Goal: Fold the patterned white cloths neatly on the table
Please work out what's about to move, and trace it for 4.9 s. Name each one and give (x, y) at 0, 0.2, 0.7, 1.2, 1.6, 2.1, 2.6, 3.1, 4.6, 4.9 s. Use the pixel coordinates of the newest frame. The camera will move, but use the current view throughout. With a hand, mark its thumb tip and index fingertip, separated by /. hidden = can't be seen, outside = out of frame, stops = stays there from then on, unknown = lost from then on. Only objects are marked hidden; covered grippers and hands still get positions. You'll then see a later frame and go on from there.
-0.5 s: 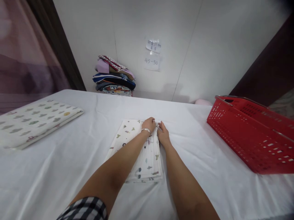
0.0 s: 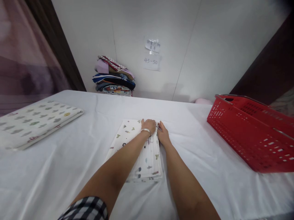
white cloth with small colorful prints: (138, 147) (138, 148) (138, 148) (138, 148) (138, 148) (138, 148) (136, 148) (136, 149) (154, 151) (154, 150)
left hand: (155, 122)/(156, 124) (156, 124)/(157, 125) (157, 131)/(158, 125) (171, 168)/(167, 151) (148, 162)/(149, 150) (122, 154)/(120, 145) (121, 155)/(114, 149) (121, 157)/(114, 150) (128, 138)/(126, 133) (127, 145)/(125, 139)
right hand: (158, 130)/(160, 121) (157, 130)/(159, 121) (157, 130)/(159, 121) (159, 126)/(160, 121) (151, 133)/(150, 128) (152, 133)/(151, 129) (133, 161)/(134, 147) (157, 160)/(158, 148) (181, 151)/(187, 142) (175, 152)/(183, 138)

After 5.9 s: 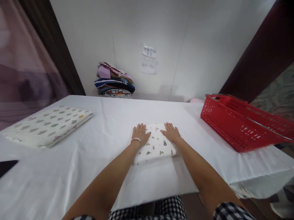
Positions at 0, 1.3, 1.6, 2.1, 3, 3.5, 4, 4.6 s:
white cloth with small colorful prints: (156, 141) (160, 145) (155, 116) (149, 133) stops
left hand: (150, 133)/(145, 126) (149, 130)/(149, 126) (145, 110)/(144, 106) (138, 147)/(142, 145) (145, 146)/(146, 144) (145, 145)/(146, 144) (144, 147)/(146, 145) (148, 142)/(148, 134)
right hand: (162, 131)/(164, 125) (171, 129)/(168, 124) (178, 110)/(170, 103) (172, 148)/(166, 144) (170, 144)/(167, 146) (171, 145)/(167, 144) (171, 147)/(169, 147) (160, 146)/(157, 139)

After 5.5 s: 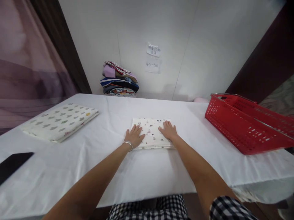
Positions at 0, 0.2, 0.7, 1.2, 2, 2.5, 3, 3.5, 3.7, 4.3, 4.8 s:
white cloth with small colorful prints: (153, 133) (153, 133) (153, 133) (153, 133) (153, 133) (153, 133) (153, 133) (153, 133) (152, 132) (151, 131) (157, 143)
right hand: (157, 127)/(161, 121) (160, 128)/(164, 123) (159, 127)/(163, 122) (155, 123)/(159, 118) (156, 127)/(160, 122) (167, 138)/(166, 134) (172, 148)/(170, 141) (174, 145)/(168, 139) (175, 143)/(169, 137) (179, 136)/(170, 131) (189, 124)/(182, 114)

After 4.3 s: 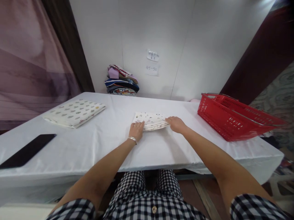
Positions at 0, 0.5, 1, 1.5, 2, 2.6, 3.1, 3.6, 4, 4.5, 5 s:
white cloth with small colorful prints: (150, 121) (156, 127) (153, 135) (152, 135) (153, 135) (154, 135) (152, 133) (147, 129) (148, 128) (149, 126) (151, 123)
left hand: (140, 129)/(144, 122) (139, 109)/(137, 101) (138, 118)/(137, 116) (138, 117)/(137, 117) (138, 117)/(138, 117) (138, 117)/(138, 117) (136, 115)/(135, 115) (130, 114)/(129, 114) (130, 114)/(129, 114) (131, 116)/(127, 113) (131, 117)/(131, 115)
right hand: (173, 124)/(166, 121) (180, 112)/(175, 104) (166, 120)/(167, 119) (144, 130)/(144, 121) (166, 120)/(169, 117) (170, 120)/(170, 121) (166, 118)/(167, 120) (146, 120)/(146, 116) (166, 119)/(168, 118) (170, 122)/(169, 120) (138, 134)/(138, 128)

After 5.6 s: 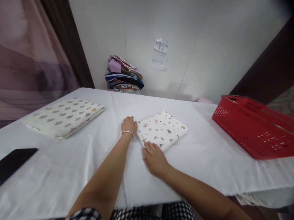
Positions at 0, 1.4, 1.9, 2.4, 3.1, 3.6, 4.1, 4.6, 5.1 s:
white cloth with small colorful prints: (161, 131) (157, 134) (157, 134) (157, 134) (160, 132) (166, 132) (165, 131) (166, 133) (167, 134)
left hand: (137, 121)/(136, 117) (150, 128)/(149, 122) unknown
right hand: (144, 159)/(141, 149) (154, 117)/(157, 112) (158, 116)/(160, 111) (165, 119)/(167, 115) (178, 131)/(180, 125) (174, 142)/(173, 134) (180, 143)/(180, 136) (183, 141)/(183, 134) (182, 143)/(182, 135)

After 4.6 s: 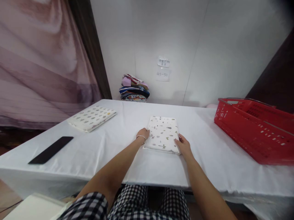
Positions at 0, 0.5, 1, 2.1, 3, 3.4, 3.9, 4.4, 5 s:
left hand: (150, 130)/(147, 132) (150, 129)/(149, 130) (151, 125)/(148, 127) (152, 119)/(150, 121) (152, 123)/(149, 127) (149, 132)/(147, 136) (149, 135)/(146, 136) (152, 130)/(148, 131) (154, 128)/(155, 131)
right hand: (176, 139)/(178, 134) (175, 141)/(178, 135) (175, 140)/(178, 135) (174, 139)/(177, 135) (175, 139)/(177, 135) (175, 139)/(177, 135) (176, 138)/(179, 133) (173, 132)/(171, 134) (176, 135)/(173, 137)

